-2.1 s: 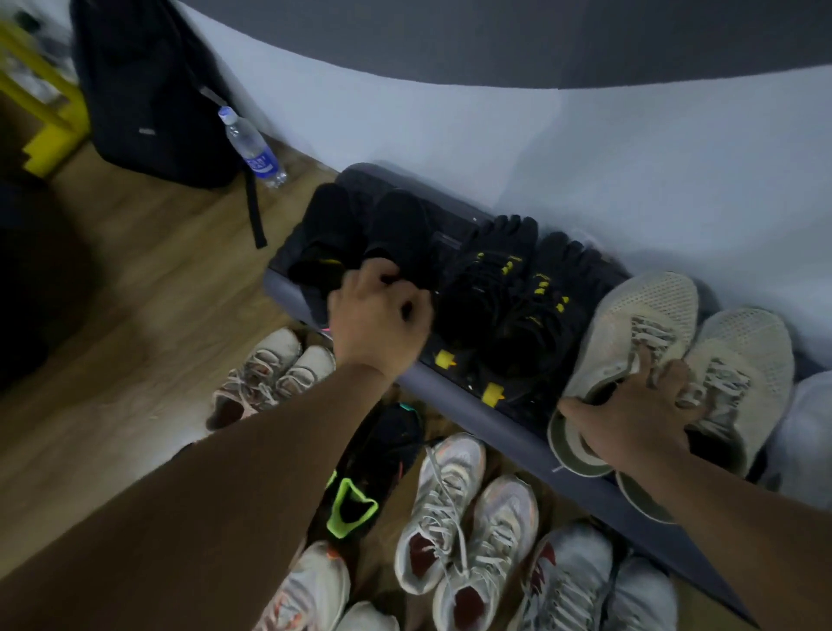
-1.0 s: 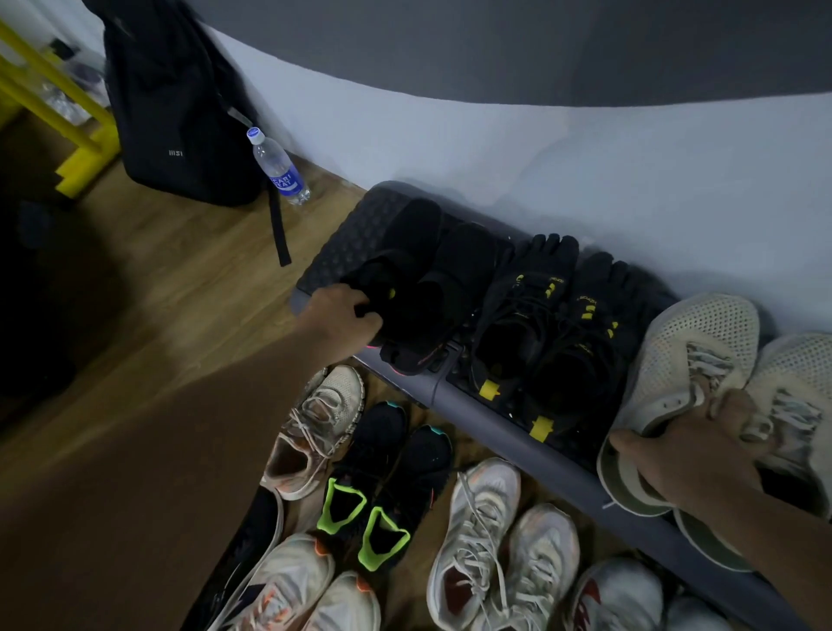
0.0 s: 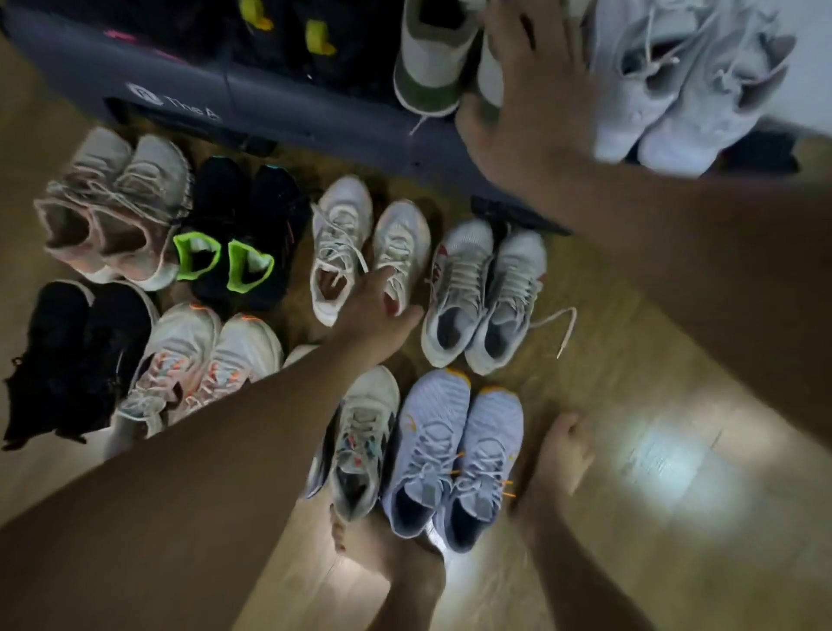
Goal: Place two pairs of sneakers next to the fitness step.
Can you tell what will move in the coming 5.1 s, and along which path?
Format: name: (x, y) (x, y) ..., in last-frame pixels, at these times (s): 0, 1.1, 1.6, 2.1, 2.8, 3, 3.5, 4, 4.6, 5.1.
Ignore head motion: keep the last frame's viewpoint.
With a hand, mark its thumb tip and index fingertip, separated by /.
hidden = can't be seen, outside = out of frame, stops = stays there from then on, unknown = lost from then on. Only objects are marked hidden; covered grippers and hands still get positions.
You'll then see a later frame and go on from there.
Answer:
grey sneaker with red logo (left): (458, 293) (523, 300) (512, 303) stops
grey sneaker with red logo (right): (507, 301) (580, 313) (566, 313) stops
white sneaker with red insole (left): (339, 250) (339, 250) (339, 250) (339, 250) (389, 267) stops
white sneaker with red insole (right): (399, 254) (399, 254) (399, 254) (399, 254) (445, 275) (444, 282) (450, 281) stops
black sneaker with neon collar (left): (211, 232) (211, 232) (211, 232) (211, 232) (211, 232) (211, 232) (213, 229) (256, 241) (263, 251) (264, 249)
black sneaker with neon collar (right): (266, 238) (266, 238) (266, 238) (266, 238) (266, 238) (266, 238) (266, 240) (311, 253) (317, 265) (315, 265)
left hand: (419, 307)/(392, 268) (528, 370)/(517, 375) (512, 384)/(510, 345) (321, 317)/(309, 288) (385, 321)/(378, 331) (382, 333)/(381, 322) (199, 301)/(193, 266) (231, 292)/(239, 286) (226, 321)/(232, 266) (56, 297)/(50, 255)
right hand: (480, 100)/(498, 41) (559, 377)/(564, 379) (550, 386)/(559, 358) (386, 353)/(388, 313) (434, 338)/(437, 329) (429, 348)/(434, 321) (245, 313)/(250, 275) (291, 308)/(303, 300) (287, 333)/(312, 283) (201, 358)/(211, 299)

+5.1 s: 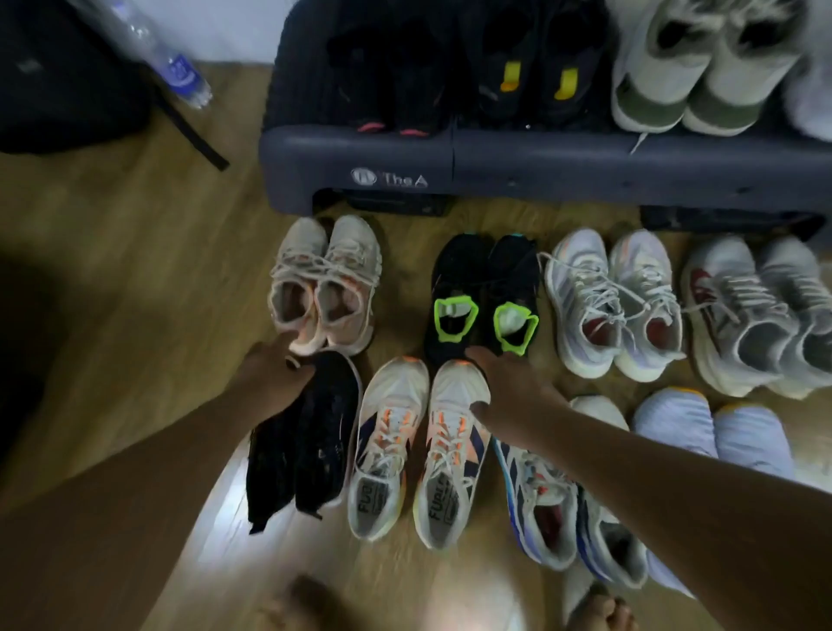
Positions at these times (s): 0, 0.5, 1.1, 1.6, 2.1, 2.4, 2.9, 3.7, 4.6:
grey and peach sneaker (left): (298, 284) (296, 283) (341, 280) stops
grey and peach sneaker (right): (350, 284) (344, 282) (392, 280) (394, 287) stops
black sneaker with white sole (left): (270, 462) (270, 462) (270, 462) (275, 435) (282, 476) (283, 473) (308, 472) (314, 441) (314, 442)
black sneaker with white sole (right): (326, 436) (326, 436) (326, 436) (326, 436) (326, 436) (326, 436) (361, 466) (366, 449) (368, 452)
white and orange New Balance sneaker (left): (386, 446) (386, 446) (386, 446) (387, 443) (414, 479) (414, 479) (454, 457) stops
white and orange New Balance sneaker (right): (451, 453) (451, 453) (451, 453) (455, 450) (480, 464) (478, 462) (506, 449) stops
left hand: (311, 363)/(297, 326) (291, 326)/(292, 322) (328, 332)/(342, 319) (290, 435)/(263, 381) (289, 491)/(274, 421) (289, 484)/(276, 415) (315, 483)/(298, 414) (314, 451)/(301, 393) (453, 493)/(459, 445)
right hand: (470, 399)/(465, 339) (339, 348)/(345, 305) (384, 340)/(387, 322) (367, 426)/(387, 363) (394, 504)/(413, 436) (392, 481)/(415, 427) (338, 486)/(387, 426) (352, 460)/(392, 415) (504, 474)/(535, 431)

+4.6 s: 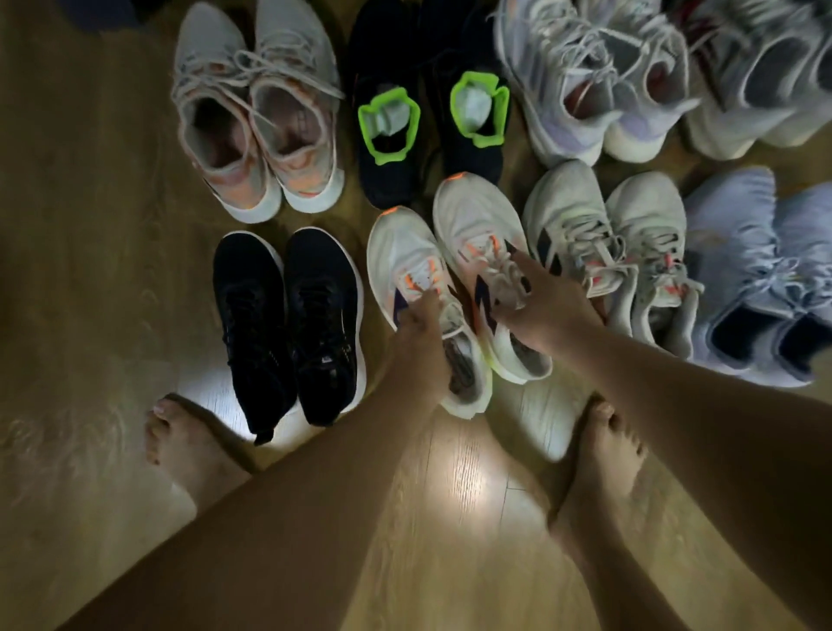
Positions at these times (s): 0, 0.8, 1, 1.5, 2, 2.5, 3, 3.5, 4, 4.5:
white sneaker with red insole (right): (640, 72) (640, 72) (640, 72) (640, 72) (640, 72) (629, 54) (627, 64) (632, 69) stops
white and orange New Balance sneaker (left): (426, 310) (410, 312) (405, 307) stops
white and orange New Balance sneaker (right): (491, 276) (489, 303) (505, 307) stops
white sneaker with dark stripes (left): (578, 247) (578, 247) (578, 247) (571, 262) (585, 291) (592, 295) (592, 295) (591, 289) (596, 289) (605, 292)
white sneaker with dark stripes (right): (653, 263) (653, 263) (639, 258) (617, 271) (638, 271) (668, 275) stops
lavender sneaker with orange trim (left): (731, 269) (731, 269) (731, 269) (731, 269) (731, 269) (731, 269) (731, 269) (731, 269) (731, 269) (757, 266)
left hand: (435, 342)/(430, 288) (423, 353)/(417, 297) (532, 318)/(532, 262) (568, 305)/(543, 281) (593, 328)/(554, 298) (597, 154)/(583, 88) (574, 139)/(564, 127) (638, 315)/(596, 257) (613, 345)/(613, 277) (732, 341)/(701, 330)
right hand: (489, 306)/(516, 251) (541, 289)/(548, 284) (658, 279)/(659, 266) (679, 318)/(678, 301) (706, 307)/(692, 298) (664, 141)/(670, 86) (662, 123)/(646, 123) (670, 265)/(693, 224) (713, 319)/(711, 279) outside/(828, 315)

